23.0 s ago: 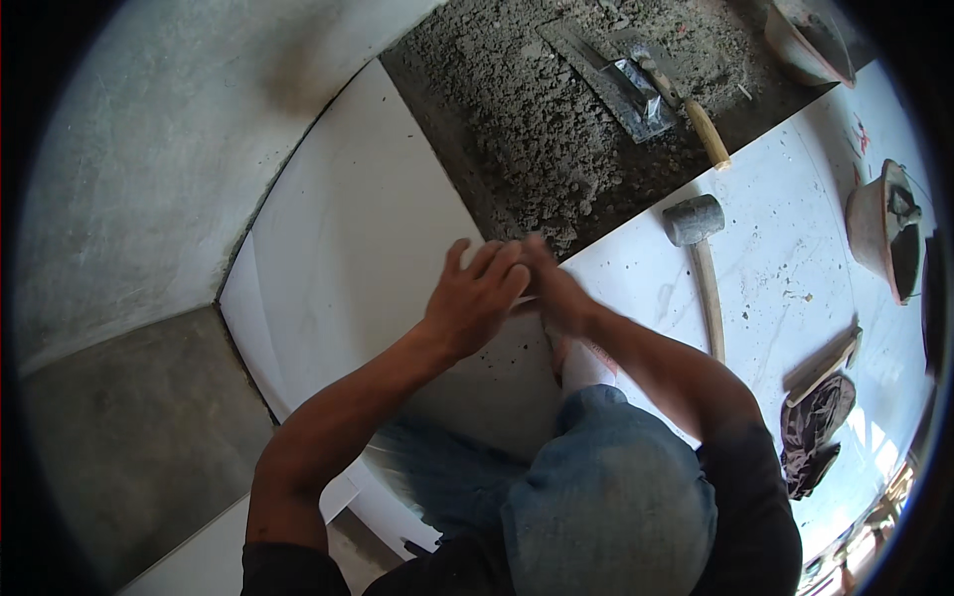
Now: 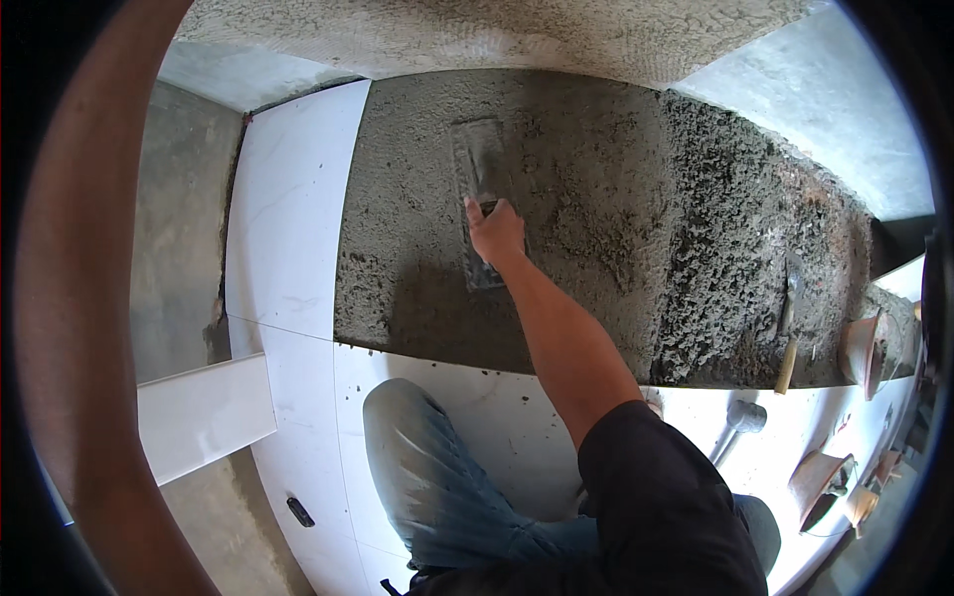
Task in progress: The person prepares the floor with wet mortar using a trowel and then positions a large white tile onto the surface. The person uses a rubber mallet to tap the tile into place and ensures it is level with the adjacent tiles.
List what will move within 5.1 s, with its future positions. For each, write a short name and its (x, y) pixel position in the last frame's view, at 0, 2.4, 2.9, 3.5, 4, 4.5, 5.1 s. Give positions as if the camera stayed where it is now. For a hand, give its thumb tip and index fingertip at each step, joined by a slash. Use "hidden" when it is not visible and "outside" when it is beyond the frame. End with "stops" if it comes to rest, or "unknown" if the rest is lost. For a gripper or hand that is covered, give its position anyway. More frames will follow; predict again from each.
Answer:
large white floor tile: hidden hidden hidden (621, 68) (506, 237) (493, 226) (493, 214)
flat rectangular steel trowel: (484, 201) (504, 195) (620, 253) (796, 261) (781, 271) stops
right hand: (467, 198)/(501, 207) (511, 191)/(538, 199) (636, 257)/(656, 263) (792, 284)/(814, 279) (689, 288)/(673, 295) (659, 299)/(659, 302) (659, 170)/(677, 191)

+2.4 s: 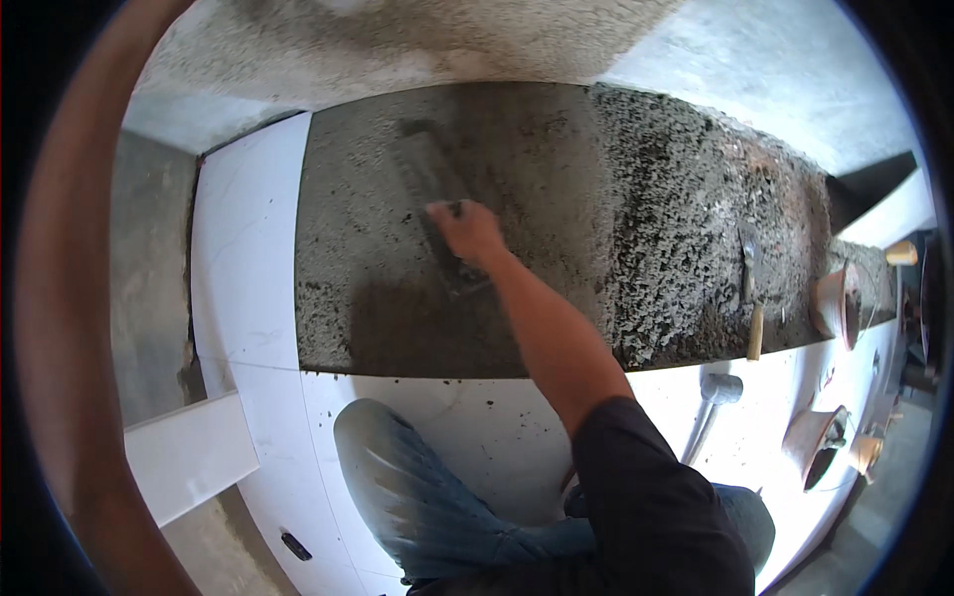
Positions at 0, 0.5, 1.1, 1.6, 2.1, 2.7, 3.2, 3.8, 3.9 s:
large white floor tile: hidden hidden (506, 65) (441, 247) (433, 240) (433, 229) (420, 232) (431, 242) (437, 243)
flat rectangular steel trowel: (443, 209) (564, 249) (745, 226) (731, 239) stops
right hand: (445, 203)/(474, 208) (577, 249)/(600, 252) (742, 248)/(765, 240) (632, 269)/(619, 279) (609, 287)/(610, 290) (592, 162)/(615, 179) (607, 155)/(615, 180) (599, 158)/(626, 178) (602, 162)/(631, 176)

